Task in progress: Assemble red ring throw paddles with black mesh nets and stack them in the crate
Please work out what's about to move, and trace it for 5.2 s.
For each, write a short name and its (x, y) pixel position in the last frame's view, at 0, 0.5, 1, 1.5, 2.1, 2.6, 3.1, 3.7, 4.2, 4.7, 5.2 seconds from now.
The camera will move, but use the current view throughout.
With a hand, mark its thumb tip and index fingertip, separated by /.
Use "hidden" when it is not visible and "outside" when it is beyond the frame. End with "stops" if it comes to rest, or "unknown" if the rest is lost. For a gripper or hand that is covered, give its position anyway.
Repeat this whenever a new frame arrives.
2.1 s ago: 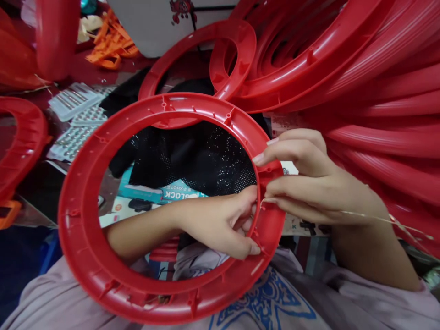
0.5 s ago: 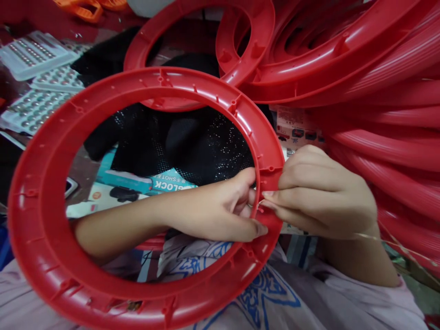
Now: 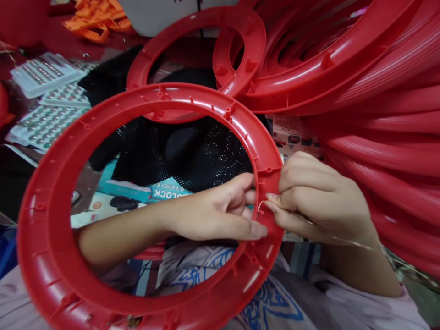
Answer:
red plastic paddle ring: (151, 209) (141, 195) (143, 179) (140, 190) (147, 208) (138, 206) (141, 210) (142, 208) (143, 206) (142, 203) (141, 200)
thin LED light wire: (351, 242) (359, 235) (358, 234) (359, 240) (359, 213) (347, 196) (330, 217) (312, 242) (328, 244) (304, 258) (284, 270)
left hand: (271, 238)/(286, 192) (258, 234)/(274, 195) (262, 241)/(275, 198) (262, 237)/(271, 198) (253, 263)/(276, 203) (246, 251)/(267, 204) (254, 253)/(272, 190) (253, 248)/(263, 200) (252, 248)/(263, 202) (251, 248)/(262, 203) (251, 252)/(259, 206)
right hand: (268, 200)/(287, 219) (259, 201)/(265, 211) (259, 202)/(267, 219) (261, 205)/(263, 210) (265, 209)/(271, 212) (267, 221)/(264, 224) unknown

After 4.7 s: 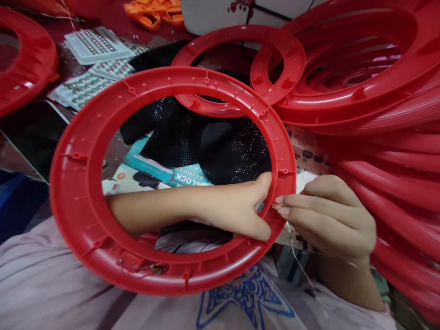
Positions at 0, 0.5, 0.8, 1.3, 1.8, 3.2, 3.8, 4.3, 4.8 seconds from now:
red plastic paddle ring: (173, 181) (172, 177) (176, 182) (175, 185) (177, 177) (185, 184) (177, 171) (186, 181) (198, 199)
thin LED light wire: (323, 251) (302, 260) (325, 245) (324, 249) (318, 248) (351, 213) (361, 218) (325, 225) (337, 244)
left hand: (267, 239)/(280, 202) (267, 243)/(275, 204) (264, 248)/(272, 211) (261, 247)/(275, 212) (265, 248)/(278, 210) (270, 230)/(284, 201) (262, 210)/(268, 179) (262, 221)/(266, 195) (278, 208)/(279, 181)

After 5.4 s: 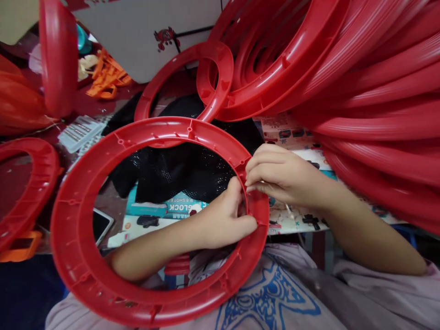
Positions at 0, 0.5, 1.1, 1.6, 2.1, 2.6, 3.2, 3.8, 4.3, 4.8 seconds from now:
red plastic paddle ring: (159, 223) (166, 224) (167, 228) (163, 223) (171, 228) (162, 224) (170, 225) (169, 224) (174, 228) (175, 232)
thin LED light wire: (290, 213) (303, 227) (275, 215) (269, 212) (266, 228) (263, 213) (249, 246) (283, 227) (296, 215) (298, 219)
left hand: (252, 220)/(254, 192) (257, 229)/(260, 197) (259, 207)/(251, 179) (260, 222)/(259, 192) (270, 216)/(264, 187) (253, 214)/(253, 180) (256, 233)/(269, 205) (254, 235)/(262, 201) (258, 243)/(267, 208) (271, 230)/(269, 201)
right hand: (250, 183)/(249, 190) (256, 190)/(257, 198) (253, 188)/(253, 196) (252, 180)/(248, 185) (256, 187)/(255, 194) (253, 187)/(244, 189) (265, 200)/(253, 210) (259, 202)/(258, 207) (255, 195)/(258, 201) (255, 202)/(261, 208)

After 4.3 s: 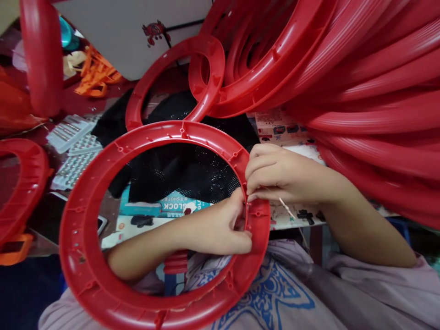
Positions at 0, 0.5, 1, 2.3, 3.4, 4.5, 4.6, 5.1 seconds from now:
red plastic paddle ring: (165, 227) (166, 231) (158, 227) (151, 224) (150, 224) (166, 230) stops
thin LED light wire: (287, 210) (290, 215) (256, 228) (295, 201) (272, 216) (289, 234) (266, 235) (249, 224)
left hand: (251, 240)/(260, 205) (263, 226)/(262, 198) (249, 211)/(255, 188) (253, 211)/(242, 176) (250, 208)/(242, 172) (255, 231)/(256, 190) (255, 233)/(256, 190) (255, 239)/(261, 200)
right hand: (247, 192)/(250, 197) (247, 199)/(254, 205) (247, 198)/(239, 203) (244, 184)/(245, 187) (246, 182)/(242, 186) (250, 181)/(252, 191) (250, 185)/(252, 193) (251, 190)/(252, 200)

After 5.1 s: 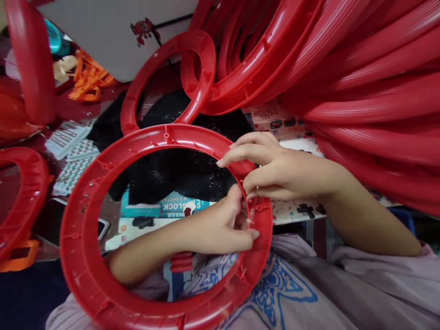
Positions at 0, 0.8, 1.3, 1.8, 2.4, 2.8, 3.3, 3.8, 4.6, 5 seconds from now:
red plastic paddle ring: (166, 231) (159, 233) (162, 227) (166, 234) (156, 241) (159, 240) (161, 238) (151, 236) (164, 241) (150, 234)
thin LED light wire: (247, 220) (234, 188) (187, 211) (289, 187) (341, 159) (316, 155) (304, 206) (300, 195) (288, 172) (276, 182)
left hand: (255, 235)/(260, 196) (254, 208)/(252, 184) (253, 221)/(262, 194) (257, 233)/(262, 203) (256, 214)/(248, 174) (254, 224)/(254, 182) (259, 224)/(257, 185) (245, 207)/(243, 174) (260, 216)/(257, 182) (249, 197)/(246, 175)
right hand: (248, 186)/(250, 196) (244, 189)/(243, 195) (240, 194)/(244, 195) (243, 185)/(245, 187) (242, 190)/(242, 190) (236, 189)/(236, 185) (241, 187)/(247, 189) (237, 183)/(234, 183) (238, 181)/(240, 181) (237, 182)/(236, 183)

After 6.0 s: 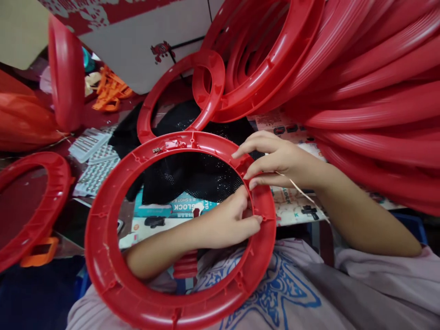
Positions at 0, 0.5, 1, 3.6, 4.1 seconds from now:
thin LED light wire: (296, 187) (336, 188) (266, 197) (250, 199) (256, 205)
left hand: (265, 220)/(266, 201) (268, 219)/(270, 196) (265, 219)/(267, 194) (264, 231)/(267, 197) (262, 234)/(265, 212)
right hand: (248, 188)/(249, 184) (254, 179)/(255, 184) (251, 180)/(252, 183) (254, 190)/(253, 198) (260, 194)/(261, 202)

